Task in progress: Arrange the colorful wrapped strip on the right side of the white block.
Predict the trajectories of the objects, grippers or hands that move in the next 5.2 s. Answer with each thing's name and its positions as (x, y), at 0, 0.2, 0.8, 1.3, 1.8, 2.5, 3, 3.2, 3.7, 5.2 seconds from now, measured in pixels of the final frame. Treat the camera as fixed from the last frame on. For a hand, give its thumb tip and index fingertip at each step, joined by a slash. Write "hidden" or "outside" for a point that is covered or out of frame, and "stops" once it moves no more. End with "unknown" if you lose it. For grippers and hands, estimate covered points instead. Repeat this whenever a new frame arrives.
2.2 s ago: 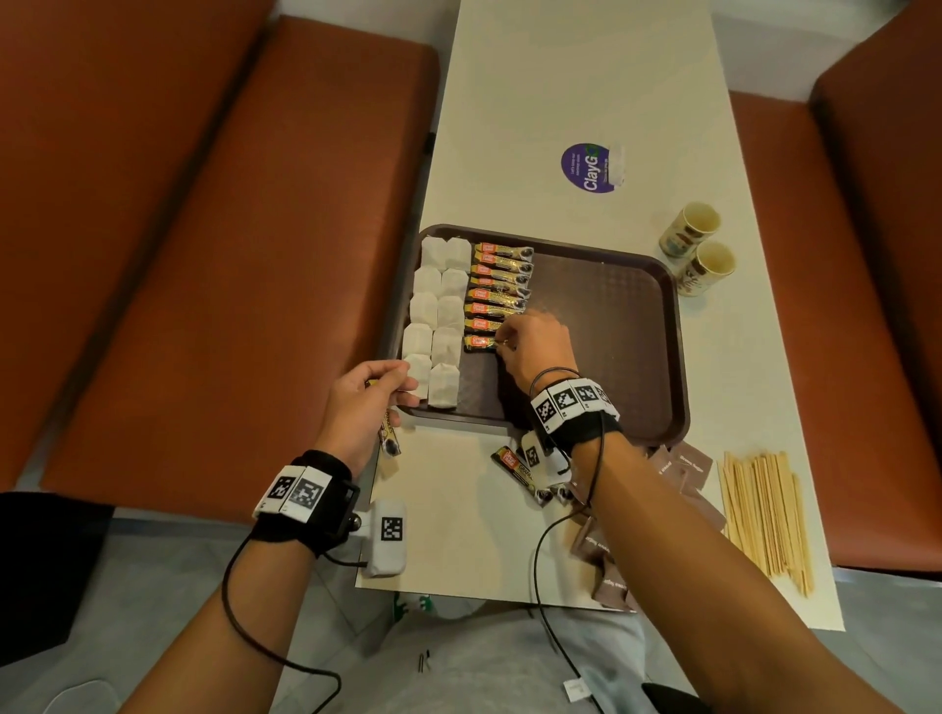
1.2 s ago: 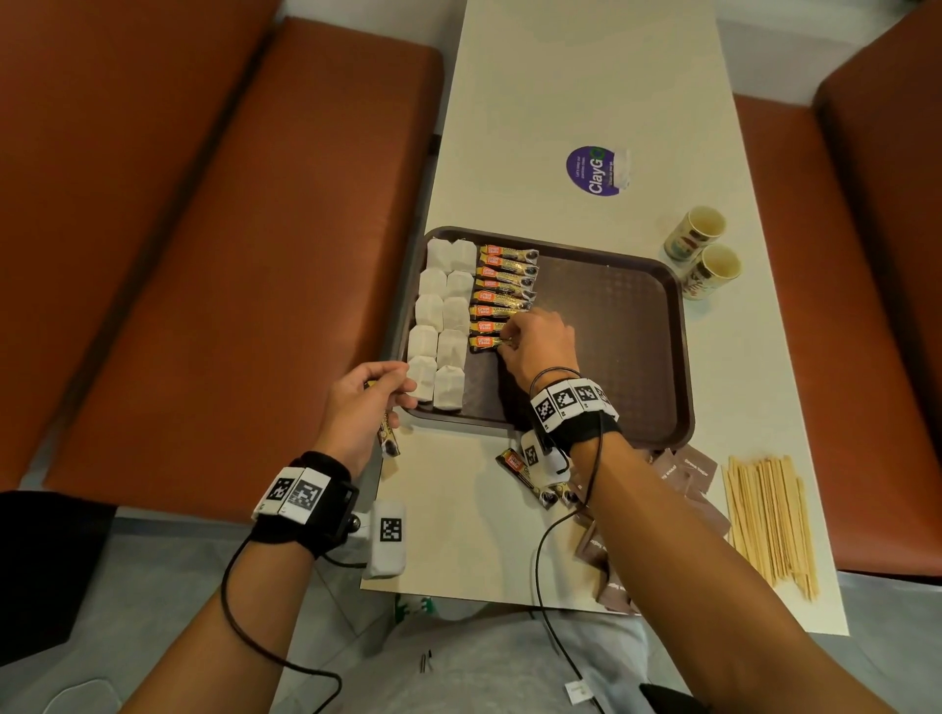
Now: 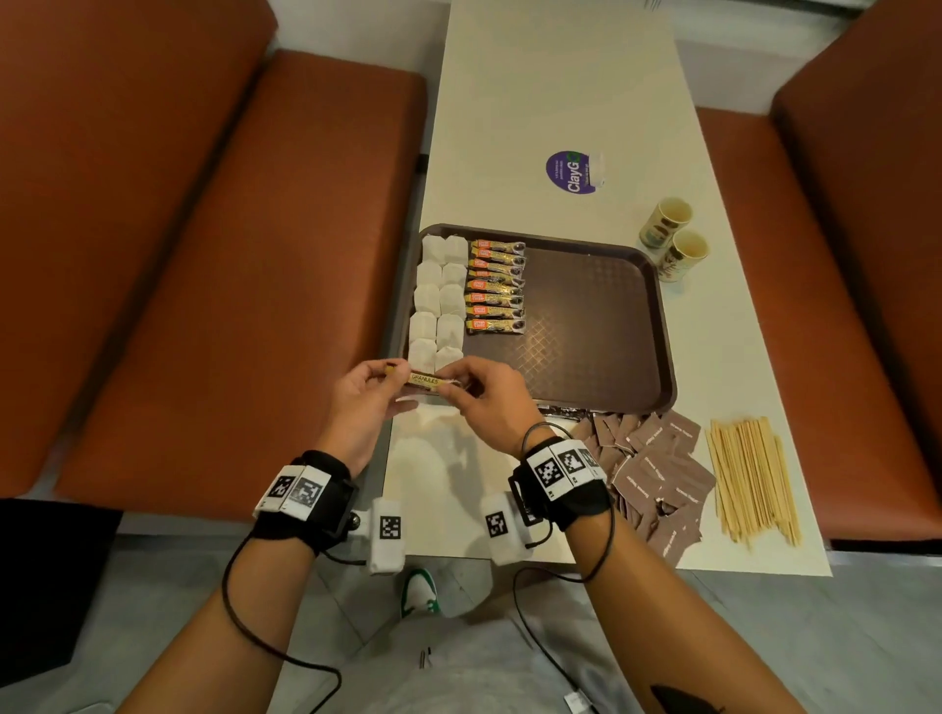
colorful stick sachet: (425, 381) (437, 385) (480, 347) (490, 342) stops
colorful stick sachet: hidden hidden (538, 432) (538, 432) (538, 432) (538, 432) (538, 432) (538, 432) (538, 432) (517, 437)
colorful stick sachet: (516, 437) (516, 437) (516, 437) (516, 437) (516, 437) (516, 437) (516, 437) (516, 437) (516, 437) (481, 448)
left hand: (403, 368)/(406, 365) (413, 388)/(413, 385) (419, 355)/(422, 356) (398, 350)/(403, 349) (393, 353)/(398, 350) (397, 355)/(402, 351) (399, 359)/(404, 356) (401, 358)/(406, 354) (475, 395)/(481, 391) (490, 432)/(491, 421)
right hand: (441, 386)/(439, 379) (458, 381)/(454, 375) (489, 351)/(487, 341) (501, 343)/(500, 333) (498, 344)/(493, 336) (498, 342)/(490, 331) (505, 341)/(497, 337) (505, 341)/(500, 336) (551, 406)/(551, 402) (517, 452)/(522, 436)

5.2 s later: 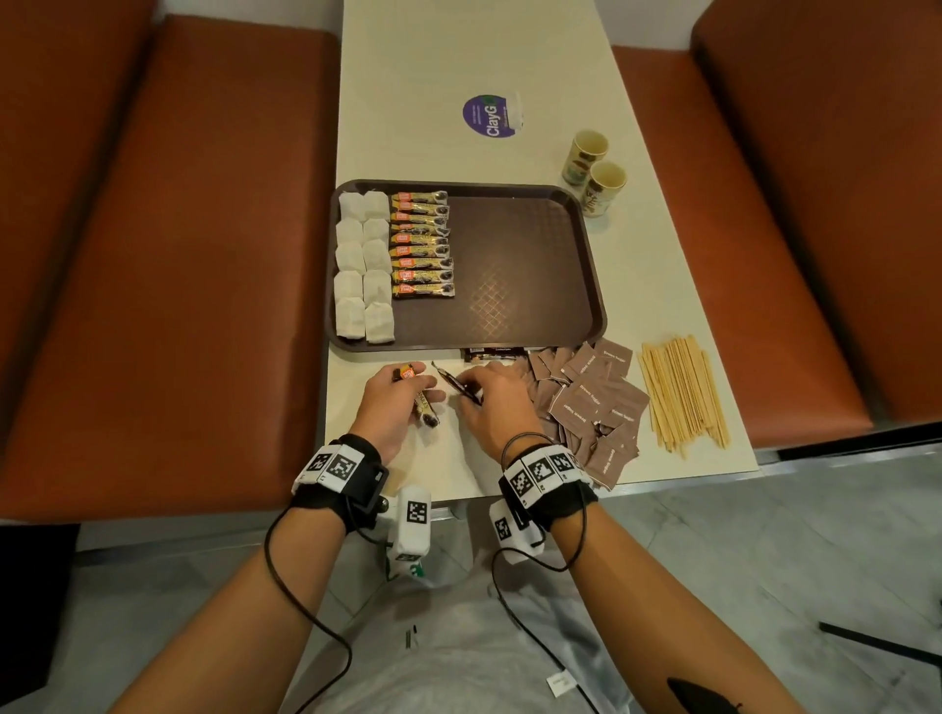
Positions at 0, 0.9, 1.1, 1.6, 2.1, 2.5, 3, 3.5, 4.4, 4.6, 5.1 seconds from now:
colorful stick sachet: (492, 353) (471, 370) (464, 390) (424, 346) (417, 323) (420, 309) (417, 302) stops
colorful stick sachet: (458, 384) (384, 391) (385, 391) (382, 356) (368, 340) (342, 363) (345, 354) (352, 350) (363, 325) (367, 328) (391, 311)
colorful stick sachet: (419, 397) (391, 409) (391, 409) (375, 404) (358, 399) (345, 395) (347, 389) (352, 381) (342, 385) stops
left hand: (425, 380)/(425, 369) (393, 361)/(393, 377) (397, 362)/(399, 374) (412, 338)/(410, 354) (397, 318)/(399, 336) (335, 345)/(354, 337) (346, 334)/(358, 324) (352, 329)/(353, 320) (350, 311)/(353, 333) (353, 314)/(358, 333) (345, 316)/(353, 330)
right hand: (454, 396)/(459, 381) (488, 383)/(481, 360) (480, 382)/(480, 368) (445, 347)/(436, 334) (430, 327)/(431, 316) (431, 309)/(434, 299) (430, 306)/(435, 300) (426, 304)/(433, 298) (386, 332)/(379, 328) (392, 323)/(381, 324) (398, 322)/(400, 313)

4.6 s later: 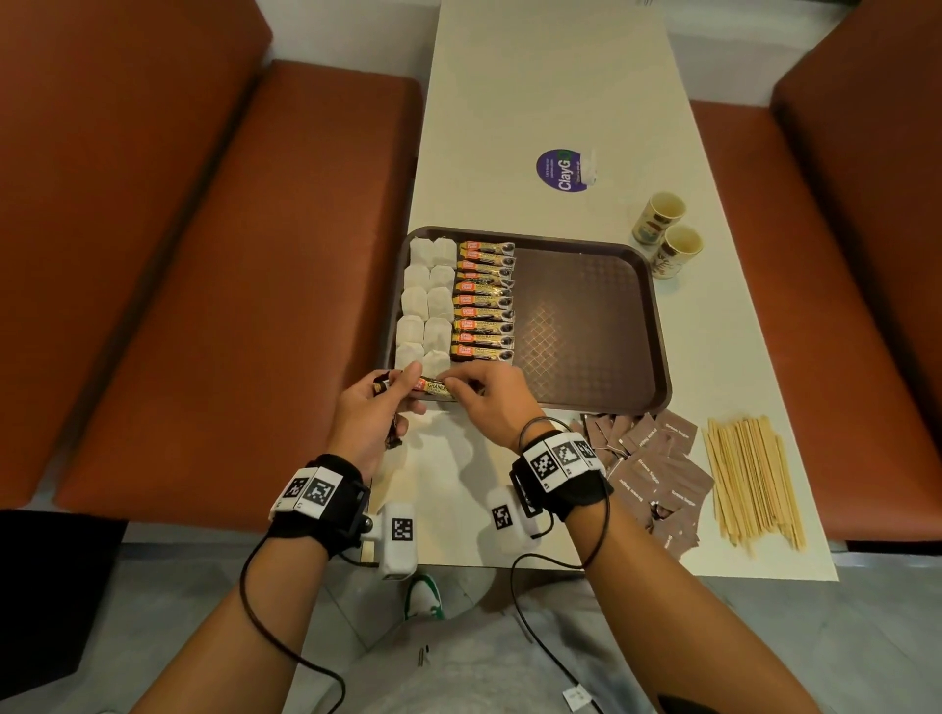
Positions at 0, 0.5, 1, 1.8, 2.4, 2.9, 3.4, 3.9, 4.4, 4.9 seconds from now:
colorful stick sachet: (431, 387) (457, 372) (475, 370) stops
colorful stick sachet: (393, 428) (392, 429) (384, 409) (388, 409) (420, 389) (449, 396) (478, 385) stops
left hand: (416, 366)/(416, 383) (407, 365)/(412, 378) (389, 370)/(405, 362) (399, 367)/(414, 364) (409, 353)/(420, 359) (428, 381)/(427, 383) (416, 378)/(421, 377) (412, 374)/(419, 371) (412, 378)/(423, 373) (452, 405)/(461, 403)
right hand: (452, 377)/(441, 376) (457, 375)/(460, 365) (478, 368)/(481, 360) (480, 365)/(483, 357) (432, 393)/(431, 388) (446, 400)/(449, 387) (485, 382)/(490, 375) (482, 378)/(484, 369) (494, 378)/(490, 375) (538, 437)/(533, 435)

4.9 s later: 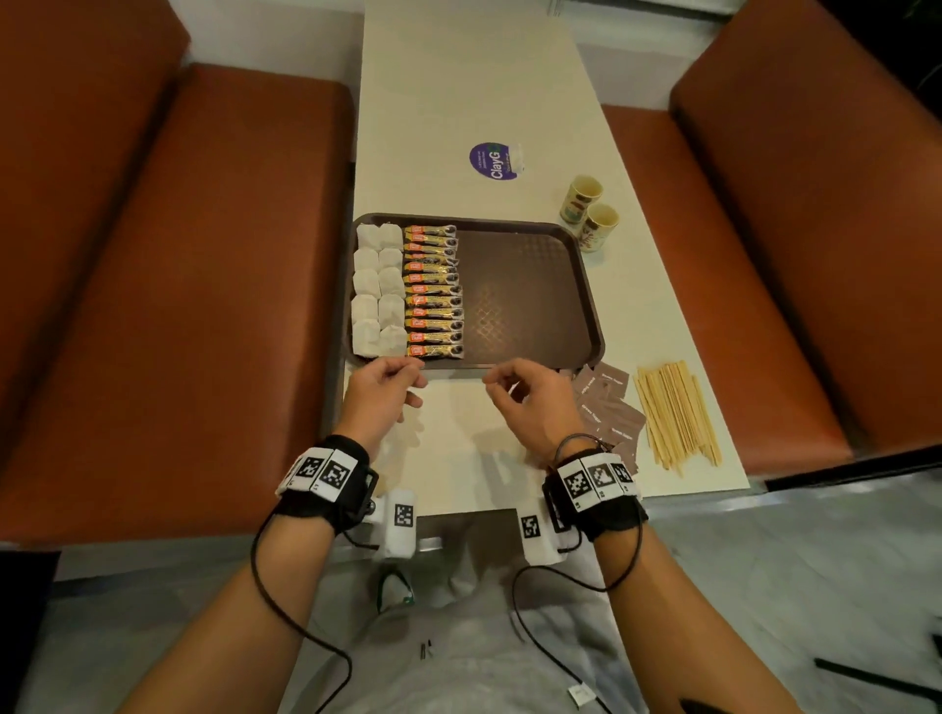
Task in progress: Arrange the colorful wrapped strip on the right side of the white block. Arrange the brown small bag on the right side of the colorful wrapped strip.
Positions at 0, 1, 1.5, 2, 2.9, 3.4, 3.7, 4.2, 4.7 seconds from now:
brown sugar packet: hidden hidden hidden hidden (638, 418) (575, 388) (535, 370) (505, 331) (493, 308)
brown sugar packet: hidden hidden hidden hidden (543, 438) (530, 424) (475, 398) (450, 346) hidden
left hand: (412, 366)/(420, 364) (551, 415)/(549, 410) (575, 388)/(575, 392) (555, 447)/(566, 444) (544, 416)/(545, 412) (535, 401)/(530, 406) (474, 379)/(476, 369) (474, 337)/(473, 336) (470, 314)/(467, 312)
right hand: (493, 384)/(488, 382) (588, 419)/(593, 404) (597, 410)/(598, 388) (612, 506)/(622, 452) (616, 427)/(617, 411) (562, 394)/(559, 385) (541, 357)/(531, 361) (493, 339)/(504, 332) (498, 304)/(489, 297)

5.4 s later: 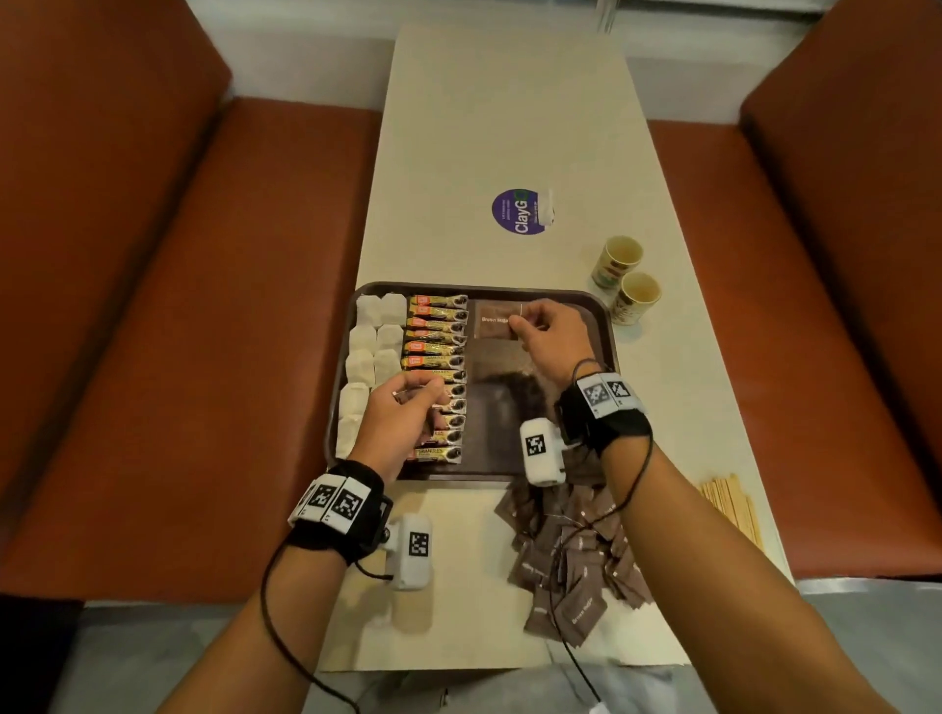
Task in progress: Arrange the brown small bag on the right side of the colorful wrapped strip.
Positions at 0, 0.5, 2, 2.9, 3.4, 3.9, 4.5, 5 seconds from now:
brown sugar packet: (497, 319) (490, 305) (484, 295) stops
brown sugar packet: hidden hidden (435, 390) (446, 376) (486, 318) (487, 313) stops
brown sugar packet: hidden hidden hidden (392, 394) hidden hidden hidden (394, 428)
left hand: (437, 381)/(439, 379) (418, 402)/(427, 377) (424, 375)/(440, 366) (429, 385)/(430, 381) (409, 373)/(423, 379) (403, 373)/(417, 380) (406, 380)/(418, 376) (369, 360)/(419, 383)
right hand: (512, 319)/(515, 321) (502, 302)/(508, 305) (445, 378)/(447, 369) (458, 375)/(463, 372) (494, 315)/(501, 315) (492, 313)/(505, 314) (500, 306)/(513, 305) (393, 401)/(397, 384)

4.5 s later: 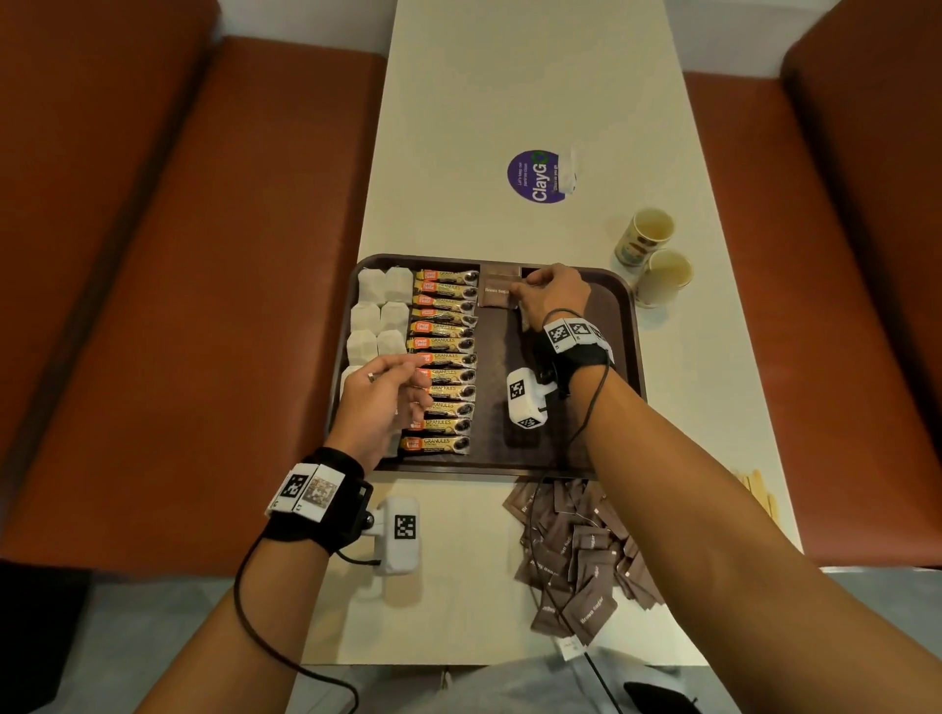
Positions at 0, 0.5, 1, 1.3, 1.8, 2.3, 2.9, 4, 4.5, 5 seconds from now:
brown sugar packet: hidden (400, 421) (407, 383) (410, 357) (428, 348) (497, 304) stops
brown sugar packet: hidden (402, 433) (394, 373) (372, 369) (372, 369) (399, 371) (408, 368) (412, 354) (465, 324) (501, 313)
left hand: (412, 366)/(425, 362) (372, 346)/(426, 370) (396, 388)/(411, 374) (398, 374)/(391, 363) (385, 370)/(390, 364) (404, 373)/(406, 358) (409, 373)/(414, 359) (395, 363)/(391, 361) (405, 363)/(405, 362) (406, 363)/(409, 362)
right hand: (515, 284)/(528, 283) (398, 392)/(402, 372) (415, 364)/(411, 349) (430, 347)/(430, 348) (449, 343)/(451, 340) (514, 300)/(516, 304) (517, 298)/(523, 302) (422, 356)/(427, 351) (479, 323)/(483, 326) (514, 309)/(516, 312)

